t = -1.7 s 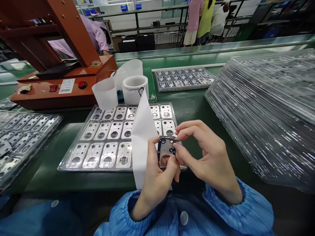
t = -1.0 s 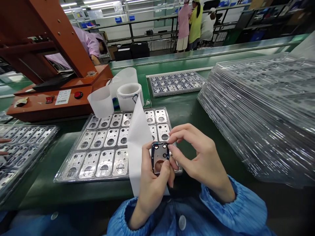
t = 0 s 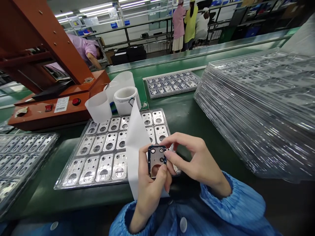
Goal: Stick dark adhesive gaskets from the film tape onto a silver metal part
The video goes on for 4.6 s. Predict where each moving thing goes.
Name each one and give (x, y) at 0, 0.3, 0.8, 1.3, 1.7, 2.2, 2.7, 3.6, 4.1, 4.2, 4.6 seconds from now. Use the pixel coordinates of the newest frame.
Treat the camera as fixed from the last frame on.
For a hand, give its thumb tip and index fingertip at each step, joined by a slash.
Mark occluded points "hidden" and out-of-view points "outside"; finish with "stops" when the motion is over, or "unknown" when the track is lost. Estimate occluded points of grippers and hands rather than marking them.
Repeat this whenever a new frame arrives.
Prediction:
silver metal part with dark gasket: (157, 162) (158, 163) (161, 166) (161, 163) (161, 162) (161, 163) (160, 164) (161, 164) (163, 165) (164, 166) (170, 169)
left hand: (166, 159)/(157, 150) (169, 162)/(156, 148) (173, 173)/(160, 148) (173, 159)/(157, 152) (172, 164)/(155, 150) (173, 162)/(157, 152) (172, 164)/(159, 156) (173, 164)/(161, 155) (179, 166)/(167, 157) (180, 166)/(167, 157) (167, 156)/(171, 167)
right hand: (167, 151)/(161, 145) (166, 147)/(166, 151) (168, 155)/(171, 156) (169, 154)/(174, 158) (168, 156)/(173, 157) (170, 159)/(171, 156) (169, 163)/(173, 161) (170, 162)/(175, 163) (171, 154)/(176, 163) (171, 155)/(178, 164) (173, 154)/(179, 162)

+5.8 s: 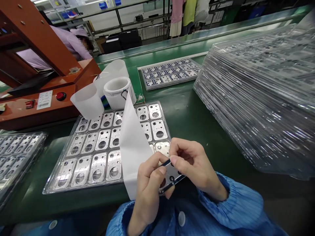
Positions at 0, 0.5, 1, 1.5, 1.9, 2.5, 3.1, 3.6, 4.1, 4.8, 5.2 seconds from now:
silver metal part with dark gasket: (168, 174) (167, 169) (167, 161) (163, 159) (162, 159) (161, 159) (160, 154) (159, 155) (161, 155) stops
left hand: (165, 161)/(171, 173) (158, 156)/(160, 167) (144, 157)/(159, 156) (165, 165)/(158, 148) (168, 164)/(158, 149) (163, 164)/(158, 150) (161, 161)/(156, 147) (162, 159)/(155, 148) (166, 160)/(157, 151) (166, 161)/(158, 154) (166, 161)/(160, 155)
right hand: (170, 158)/(179, 166) (170, 155)/(177, 164) (170, 147)/(174, 158) (167, 148)/(169, 155) (165, 149)/(168, 155) (165, 148)/(166, 154) (174, 161)/(170, 160) (178, 159)/(166, 162) (171, 160)/(169, 151) (169, 158)/(172, 159) (169, 158)/(173, 158)

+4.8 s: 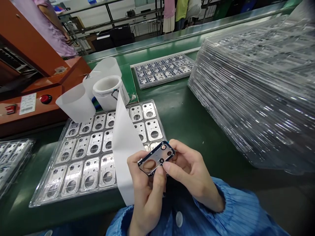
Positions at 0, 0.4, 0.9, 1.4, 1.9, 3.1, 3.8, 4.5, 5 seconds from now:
silver metal part with dark gasket: (157, 159) (157, 158) (156, 158) (160, 174) (159, 176) (161, 173) (162, 172) (162, 173) (159, 172)
left hand: (160, 164)/(151, 158) (161, 164)/(153, 158) (158, 163)/(153, 154) (163, 160)/(163, 174) (161, 163)/(164, 184) (159, 160)/(164, 178) (160, 162)/(167, 180) (154, 155)/(160, 177) (153, 154)/(162, 173)
right hand: (163, 162)/(166, 161) (163, 161)/(167, 161) (168, 158)/(167, 154) (169, 169)/(168, 173) (169, 172)/(172, 182) (171, 159)/(166, 165) (166, 160)/(166, 167) (172, 163)/(164, 159) (171, 159)/(164, 163)

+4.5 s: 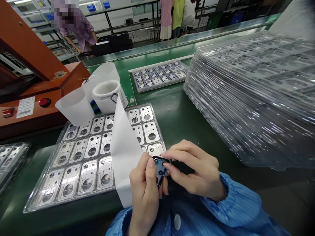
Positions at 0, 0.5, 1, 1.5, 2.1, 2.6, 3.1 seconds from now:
silver metal part with dark gasket: (158, 172) (156, 171) (154, 172) (155, 171) (152, 167) stops
left hand: (152, 156)/(157, 177) (151, 155)/(159, 172) (154, 156)/(156, 176) (147, 156)/(156, 171) (151, 160)/(153, 152) (163, 164)/(151, 148) (164, 161)/(156, 152)
right hand: (169, 162)/(161, 158) (167, 159)/(161, 162) (168, 162)/(164, 162) (167, 162)/(167, 165) (162, 164)/(159, 167) (155, 157)/(153, 161) (152, 158)/(147, 163)

